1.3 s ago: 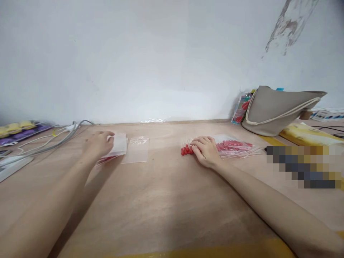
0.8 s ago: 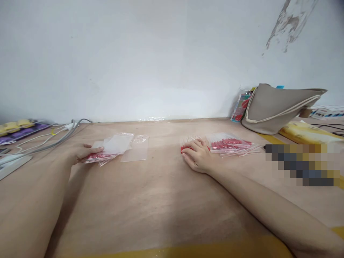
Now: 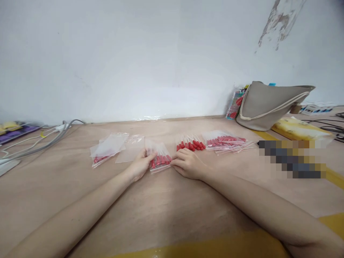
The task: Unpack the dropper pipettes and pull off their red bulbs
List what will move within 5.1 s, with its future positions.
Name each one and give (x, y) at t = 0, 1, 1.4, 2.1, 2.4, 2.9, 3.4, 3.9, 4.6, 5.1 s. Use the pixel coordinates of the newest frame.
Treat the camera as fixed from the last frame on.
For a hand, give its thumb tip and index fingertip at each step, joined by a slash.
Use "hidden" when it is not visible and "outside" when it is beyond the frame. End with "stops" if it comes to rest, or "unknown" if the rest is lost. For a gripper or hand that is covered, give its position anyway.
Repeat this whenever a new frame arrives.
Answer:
clear zip bag of pipettes: (158, 156) (160, 156) (159, 155) (162, 158) (166, 164) (166, 167) (165, 168) stops
left hand: (161, 151)/(157, 151) (168, 167)/(165, 169) (167, 165)/(166, 167) (159, 157)/(160, 160) (162, 167)/(168, 159) (163, 174)/(167, 168) (162, 175)/(163, 164) (159, 172)/(160, 165) (159, 169)/(161, 162) (159, 168)/(160, 164)
right hand: (173, 164)/(172, 165) (173, 163)/(173, 166) (173, 163)/(171, 165) (174, 170)/(172, 173) (180, 165)/(180, 169) (176, 166)/(175, 160) (174, 179)/(168, 169) (172, 169)/(169, 168) (173, 166)/(168, 168) (171, 169)/(166, 165)

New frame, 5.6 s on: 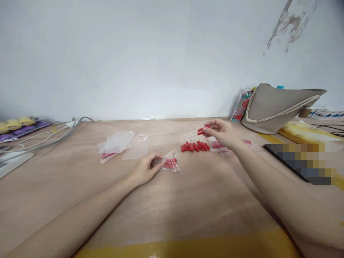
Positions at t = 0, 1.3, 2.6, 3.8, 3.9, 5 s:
clear zip bag of pipettes: (168, 162) (168, 166) (169, 165) (169, 165) (170, 165) (162, 171)
small bunch of red-bulb pipettes: hidden (170, 166) (201, 129) hidden hidden hidden
red-bulb dropper pipette: hidden hidden hidden (169, 145) (167, 145) (177, 145)
left hand: (163, 164)/(163, 160) (165, 171)/(169, 161) (165, 173)/(168, 160) (166, 173)/(170, 161) (166, 173)/(170, 161) (178, 144)/(176, 145)
right hand: (202, 130)/(204, 127) (176, 174)/(173, 167) (202, 128)/(204, 126) (185, 151)/(185, 153) (184, 156)/(184, 158) (174, 173)/(177, 171)

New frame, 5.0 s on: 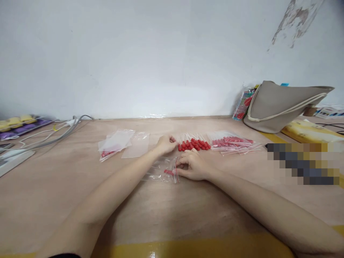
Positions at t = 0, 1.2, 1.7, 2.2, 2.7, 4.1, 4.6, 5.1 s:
clear zip bag of pipettes: (161, 171) (162, 165) (160, 167) (160, 167) (160, 167) (133, 142) stops
clear zip bag of pipettes: (112, 145) (112, 145) (112, 145) (112, 145) (112, 145) (112, 145) (131, 150) (148, 155)
red-bulb dropper pipette: (167, 171) (206, 126) (199, 138) (196, 138) (198, 142) hidden hidden hidden
left hand: (178, 143)/(176, 144) (159, 174)/(161, 171) (161, 177)/(170, 167) stops
right hand: (173, 172)/(176, 171) (208, 128)/(210, 127) (198, 138)/(201, 140) (198, 137)/(199, 139) (191, 140)/(194, 143) (173, 171)/(170, 168) (173, 171)/(170, 169) (173, 170)/(170, 158)

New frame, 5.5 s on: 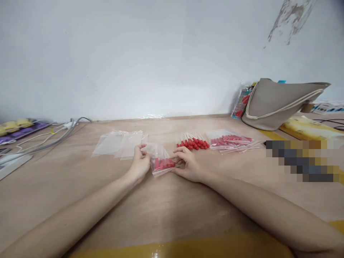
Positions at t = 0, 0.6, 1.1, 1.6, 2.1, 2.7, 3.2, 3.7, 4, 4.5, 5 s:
clear zip bag of pipettes: (160, 159) (169, 175) (167, 175) (170, 176) (172, 173) (171, 169) stops
small bunch of red-bulb pipettes: hidden hidden hidden hidden hidden hidden hidden hidden (173, 168) (181, 160) (209, 130)
left hand: (152, 154)/(147, 145) (174, 177)/(174, 175) (179, 172)/(186, 172) (180, 170)/(180, 172) (178, 166)/(176, 169) (166, 173)/(171, 155) (163, 172)/(165, 154) (162, 169)/(165, 159) stops
right hand: (174, 169)/(171, 160) (188, 169)/(187, 172) (184, 176)/(184, 178) (186, 173)/(185, 175) (186, 172)/(186, 176) (182, 166)/(179, 166) (179, 167)/(176, 163) (175, 181)/(173, 168) (177, 173)/(172, 167) (187, 161)/(185, 158) (211, 132)/(211, 129)

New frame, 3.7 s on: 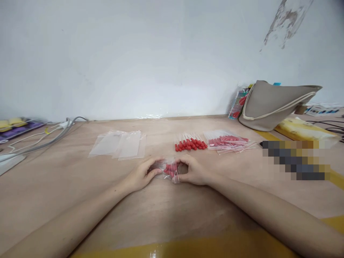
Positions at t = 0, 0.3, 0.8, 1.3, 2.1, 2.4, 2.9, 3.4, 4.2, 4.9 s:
small bunch of red-bulb pipettes: hidden (171, 168) (179, 160) (207, 131) (206, 142) (206, 142) (205, 143) (205, 143) (205, 143) hidden
small bunch of red-bulb pipettes: hidden hidden (175, 169) (176, 167) (176, 167) (176, 168) (173, 167) (176, 169) (180, 168) (194, 159)
left hand: (160, 169)/(164, 160) (161, 169)/(164, 160) (160, 169)/(162, 160) (160, 169)/(163, 161) (160, 169)/(163, 162) (160, 169)/(163, 160) (161, 170)/(164, 162) (163, 179)/(171, 164) unknown
right hand: (174, 181)/(171, 168) (176, 173)/(170, 167) (186, 161)/(183, 158) (209, 133)/(209, 129) (206, 141)/(204, 141) (196, 152)/(194, 151) (175, 172)/(172, 165) (178, 172)/(175, 171) (181, 177)/(178, 166) (197, 159)/(196, 159)

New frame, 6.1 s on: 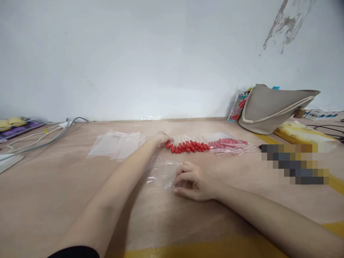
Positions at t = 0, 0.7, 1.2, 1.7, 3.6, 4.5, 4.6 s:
clear zip bag of pipettes: (164, 174) (163, 172) (164, 172) (164, 172) hidden (109, 147) (109, 147)
clear zip bag of pipettes: (226, 140) (226, 140) (226, 140) (226, 140) (225, 136) (163, 182) (163, 182)
right hand: (176, 193)/(175, 188) (179, 186)/(177, 184) (179, 186)/(177, 184) (179, 186)/(177, 184) (233, 134)/(233, 134) (171, 177)/(171, 171) (172, 177)/(171, 168)

